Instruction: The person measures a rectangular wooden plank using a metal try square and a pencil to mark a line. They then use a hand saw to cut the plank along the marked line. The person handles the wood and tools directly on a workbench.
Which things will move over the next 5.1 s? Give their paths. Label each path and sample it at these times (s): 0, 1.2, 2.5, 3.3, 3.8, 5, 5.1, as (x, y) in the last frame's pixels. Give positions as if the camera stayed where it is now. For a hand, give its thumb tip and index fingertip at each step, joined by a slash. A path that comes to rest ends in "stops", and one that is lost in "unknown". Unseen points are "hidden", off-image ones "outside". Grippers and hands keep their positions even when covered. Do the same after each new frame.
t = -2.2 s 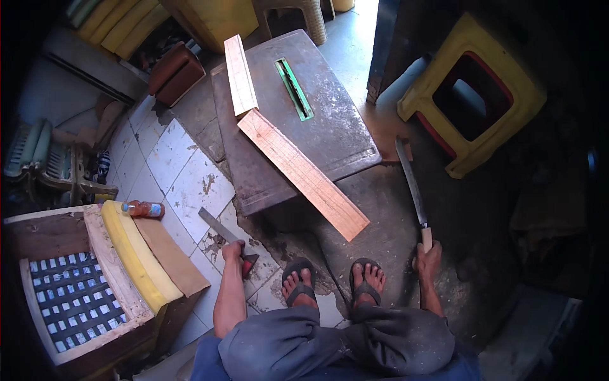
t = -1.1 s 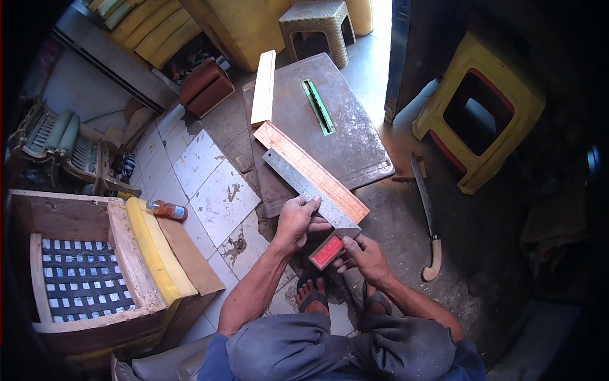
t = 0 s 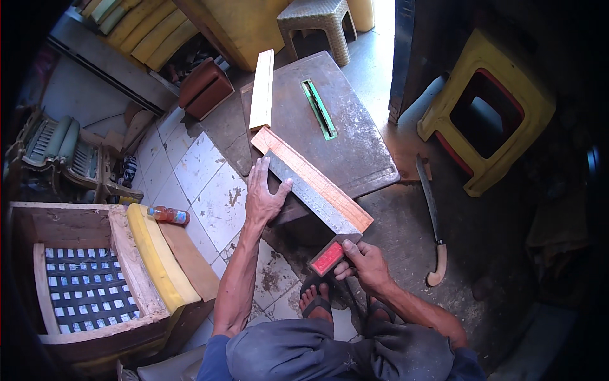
short dark pencil: hidden hidden hidden (279, 145) (287, 158) (367, 195) (365, 202)
left hand: (291, 182)/(264, 159) (303, 186)/(264, 158) (306, 183)/(277, 162) (309, 184)/(284, 160) (312, 184)/(284, 161) (304, 182)/(277, 161) (302, 183)/(276, 162)
right hand: (346, 241)/(337, 251) (348, 241)/(341, 250) (353, 251)/(349, 258) (282, 150)/(283, 145) (294, 162)/(293, 159) (371, 232)/(362, 204) (368, 243)/(363, 210)

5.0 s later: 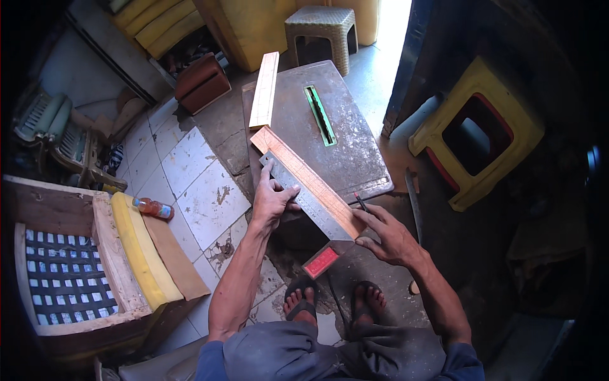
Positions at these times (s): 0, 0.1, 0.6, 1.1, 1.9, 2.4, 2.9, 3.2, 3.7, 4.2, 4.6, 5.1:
metal try square with red handle: (312, 208) (309, 210) (306, 218) (312, 209) (312, 208) (317, 208) (317, 209) (317, 208) (315, 209) (309, 198) (306, 206) (309, 204)
reddish wooden plank with pencil lines: (309, 181) (308, 183) (313, 174) (310, 158) stops
short dark pencil: (361, 202) (357, 209) (343, 218) hidden hidden (313, 153) (318, 180) (327, 204) hidden hidden hidden hidden
left hand: (298, 186)/(271, 163) (296, 187)/(270, 164) (300, 193)/(279, 164) (309, 185)/(292, 155) (311, 188)/(292, 157) (313, 187)/(294, 156) (314, 187)/(294, 155) (314, 189)/(295, 157) (312, 189)/(292, 157) (308, 181)/(288, 162) (310, 198)/(303, 197) (312, 196)/(306, 200)
right hand: (362, 238)/(356, 210) (358, 248)/(356, 216) (338, 246)/(340, 226) (324, 255)/(319, 256) (331, 253)/(329, 255) (316, 159)/(316, 154) (322, 178)/(320, 176) (330, 199)/(327, 197) (339, 213)/(333, 204) (321, 231)/(319, 233) (316, 240)/(315, 232) (318, 238)/(315, 231)

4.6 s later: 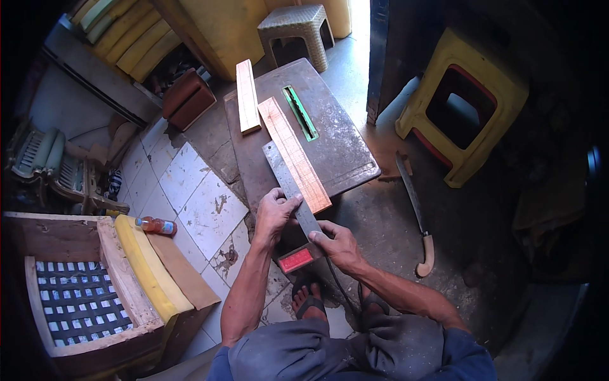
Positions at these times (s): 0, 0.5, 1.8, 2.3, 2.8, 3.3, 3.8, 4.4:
short dark pencil: hidden hidden (310, 172) (298, 161) (308, 183) (307, 180) (313, 188) (302, 169)
right hand: (311, 233)/(310, 226) (313, 232)/(310, 225) (318, 180)/(313, 172) (302, 165)/(302, 162) (317, 195)/(315, 188) (316, 190)/(312, 182) (323, 198)/(319, 191) (307, 175)/(304, 168)

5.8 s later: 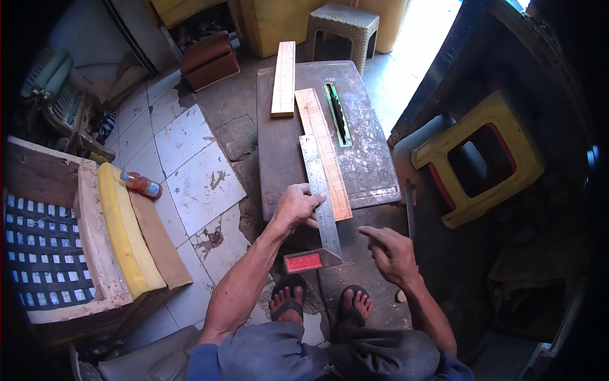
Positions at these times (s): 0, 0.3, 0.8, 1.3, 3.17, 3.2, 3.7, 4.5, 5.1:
metal try square with red handle: (322, 203) (268, 217) (225, 241) stops
reddish wooden plank with pencil lines: (324, 152) (324, 152) (324, 152) (324, 152) (311, 262) stops
machete with wooden handle: (411, 227) (412, 245) (407, 250) (406, 252) (412, 254) stops
left hand: (323, 193)/(320, 198) (270, 211)/(271, 216) (226, 236)/(218, 240) (268, 122)/(258, 113) (328, 264)/(311, 221) stops
right hand: (374, 242)/(367, 228) (407, 269)/(420, 263) (401, 278)/(409, 277) (399, 280)/(408, 278) (334, 225)/(332, 217) (333, 224)/(332, 217) (335, 220)/(334, 213) (338, 215)/(335, 209) (339, 211)/(336, 206)

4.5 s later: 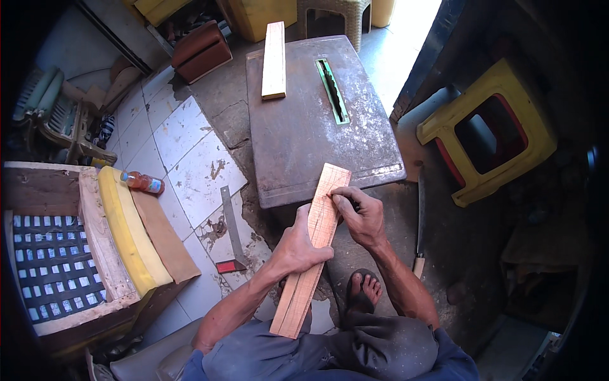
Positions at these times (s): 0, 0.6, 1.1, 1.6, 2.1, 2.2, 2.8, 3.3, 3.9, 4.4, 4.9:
reddish wooden plank with pencil lines: (310, 251) (310, 250) (311, 251) (311, 250) (312, 251) (314, 251) (314, 251) (315, 251) (311, 249) (272, 180) (282, 155)
short dark pencil: (332, 195) (333, 191) (335, 188) (336, 185) (339, 183) (339, 185) (344, 182) (351, 178) (362, 185) (377, 216) (388, 239)
left hand: (331, 249)/(310, 205) (331, 249)/(310, 206) (330, 249)/(311, 206) (331, 249)/(311, 206) (334, 250)/(311, 208) (334, 250)/(311, 208) (334, 249)/(311, 208) (336, 250)/(312, 208) (331, 248)/(310, 204) (282, 204)/(308, 152) (288, 157)/(307, 142)
right hand: (338, 197)/(335, 191) (340, 193)/(336, 188) (341, 191)/(339, 186) (344, 189)/(342, 182) (345, 188)/(343, 181) (345, 188)/(343, 181) (349, 186)/(349, 178) (353, 185)/(351, 177) (367, 189)/(363, 179) (383, 222)/(379, 214) (344, 223)/(346, 206)

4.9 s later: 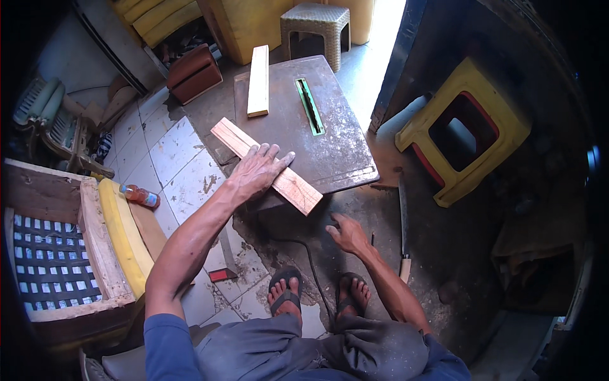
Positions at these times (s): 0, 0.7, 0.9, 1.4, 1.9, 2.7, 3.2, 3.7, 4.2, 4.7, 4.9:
reddish wooden plank with pencil lines: (265, 166) (263, 164) (263, 164) (263, 164) (263, 164) (263, 164) (282, 130) (287, 117) (292, 119) stops
pale wooden plank: (259, 81) (258, 78) (248, 77) (164, 184) (179, 179) (380, 163) (430, 248) (428, 245) (427, 238) stops
left hand: (271, 168)/(289, 154) (270, 106)/(247, 93) (254, 90)/(235, 85) (177, 201)/(164, 204) (206, 222)/(195, 222) (303, 225)/(290, 202) (298, 163)/(284, 141) (293, 133)/(282, 112) (302, 143)/(287, 117) stops
right hand: (328, 229)/(330, 214) (296, 205)/(292, 191) (296, 210)/(290, 194) (293, 209)/(291, 193) (312, 247)/(312, 235) (424, 216)/(416, 173) (414, 282)/(436, 264) (405, 255)/(419, 242) (339, 160)/(341, 154) (334, 157)/(336, 150) (335, 156)/(337, 150)

